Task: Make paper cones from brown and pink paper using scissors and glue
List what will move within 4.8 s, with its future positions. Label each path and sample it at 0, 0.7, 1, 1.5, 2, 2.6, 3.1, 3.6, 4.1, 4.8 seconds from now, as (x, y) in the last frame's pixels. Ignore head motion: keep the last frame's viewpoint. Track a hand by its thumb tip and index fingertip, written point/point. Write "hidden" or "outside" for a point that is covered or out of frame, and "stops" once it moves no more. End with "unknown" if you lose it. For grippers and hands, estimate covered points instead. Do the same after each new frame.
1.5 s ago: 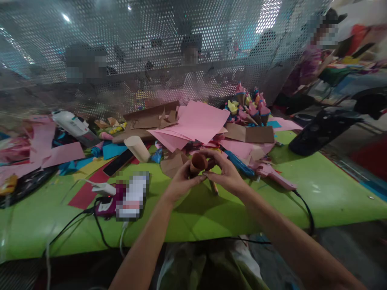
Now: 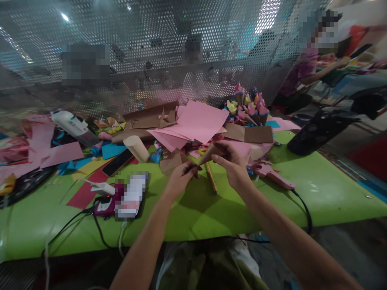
brown paper cone: (209, 155) (210, 153) (209, 153) (209, 154) (203, 160) (200, 166) (179, 156) hidden hidden (151, 158)
left hand: (200, 167)/(201, 169) (197, 167)/(198, 165) (197, 164)/(195, 159) (192, 162)/(192, 161) (201, 169)/(201, 164) (199, 176)/(199, 169) (187, 160)/(184, 153) unknown
right hand: (211, 155)/(213, 145) (213, 154)/(216, 144) (212, 156)/(214, 147) (210, 156)/(213, 148) (203, 166)/(205, 150) (197, 172)/(197, 171) (206, 164)/(208, 152) (206, 165)/(205, 155) (205, 166)/(202, 156) (216, 156)/(215, 147)

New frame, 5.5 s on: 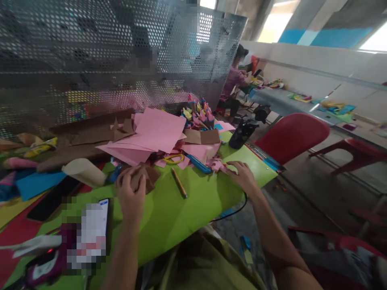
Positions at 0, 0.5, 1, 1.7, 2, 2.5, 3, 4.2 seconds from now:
brown paper cone: (137, 177) (135, 180) (134, 180) (133, 181) (133, 181) (135, 181) (120, 180) (120, 180)
pink hot glue gun: (223, 168) (236, 164) (239, 162) (238, 163) (238, 163) (238, 163) (231, 163) (210, 175)
right hand: (225, 169)/(225, 165) (238, 169)/(235, 162) (239, 159)/(238, 156) (236, 151)/(235, 152) (248, 149)/(249, 150) (296, 170)/(293, 167) (234, 169)/(234, 167) (222, 183)/(221, 177)

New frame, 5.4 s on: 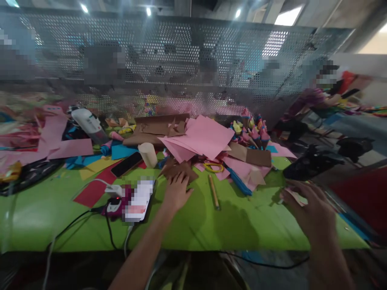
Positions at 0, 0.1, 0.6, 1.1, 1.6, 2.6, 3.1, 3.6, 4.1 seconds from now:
pink hot glue gun: (296, 197) (289, 193) (298, 204) stops
pink paper sheet: (207, 138) (207, 138) (207, 138) (207, 138) (207, 138) (208, 137) (221, 147) (227, 220) (221, 226)
blue utility knife: (239, 183) (239, 183) (239, 183) (235, 173) (246, 172) stops
left hand: (191, 188)/(190, 177) (189, 186)/(187, 175) (191, 189)/(192, 178) (183, 180)/(187, 174) (184, 180)/(187, 173) (187, 183)/(191, 174) (188, 180)/(184, 160) (194, 214)/(202, 189) (201, 247)/(213, 240)
right hand: (282, 189)/(284, 182) (268, 181)/(267, 173) (216, 202)/(209, 195) (233, 189)/(230, 184) (235, 190)/(228, 184) (216, 156)/(209, 150) (256, 177)/(249, 174) (272, 251)/(260, 248) (265, 255)/(252, 237)

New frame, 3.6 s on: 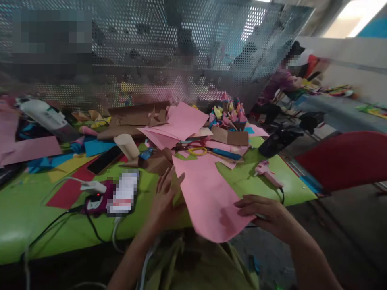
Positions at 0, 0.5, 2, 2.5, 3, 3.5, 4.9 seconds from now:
pink paper sheet: (209, 197) (204, 204) (201, 192) (202, 192) (204, 192) (203, 192) (198, 188)
left hand: (180, 198)/(184, 174) (188, 226)/(199, 217) (180, 202)/(180, 189) (181, 201)/(182, 188) (183, 203)/(183, 188) (182, 203)/(184, 188) (180, 197)/(187, 185)
right hand: (245, 215)/(237, 215) (240, 219)/(230, 208) (221, 191)/(218, 185) (222, 191)/(220, 185) (223, 192)/(221, 186) (223, 192)/(221, 186) (224, 190)/(218, 183)

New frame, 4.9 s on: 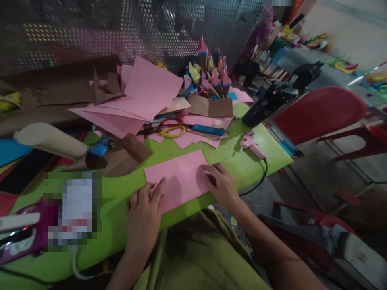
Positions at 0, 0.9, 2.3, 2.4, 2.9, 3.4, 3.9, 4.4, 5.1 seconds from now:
pink paper sheet: (179, 180) (179, 178) (182, 177) (181, 178) (183, 179) (183, 181) (179, 182) (187, 194) (212, 157)
left hand: (157, 198)/(164, 180) (184, 216)/(192, 193) (185, 217)/(192, 193) (185, 218)/(192, 193) (174, 224)/(184, 201) (162, 234)/(167, 210) (161, 230)/(166, 211) (159, 220)/(171, 207) (168, 189)/(164, 179)
right hand: (208, 175)/(201, 168) (209, 175)/(201, 168) (221, 200)/(215, 183) (217, 203)/(211, 186) (204, 211)/(195, 197) (201, 214)/(192, 200) (212, 203)/(206, 188) (224, 204)/(215, 204) (236, 181)/(239, 177)

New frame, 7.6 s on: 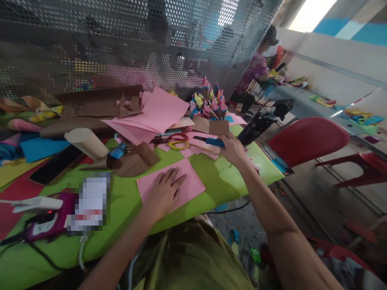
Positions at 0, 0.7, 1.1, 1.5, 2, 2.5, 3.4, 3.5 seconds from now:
blue utility knife: (213, 142) (235, 188) (236, 190) (237, 190) (238, 190) (237, 191) (234, 192) (231, 192)
left hand: (178, 188)/(185, 175) (196, 193)/(197, 175) (196, 193)/(198, 174) unknown
right hand: (221, 147)/(216, 140) (240, 195)/(231, 183) (241, 196)/(230, 185) (240, 196)/(229, 187) (240, 195)/(230, 186) (240, 196)/(230, 186) (236, 197)/(226, 187) (235, 198)/(225, 188)

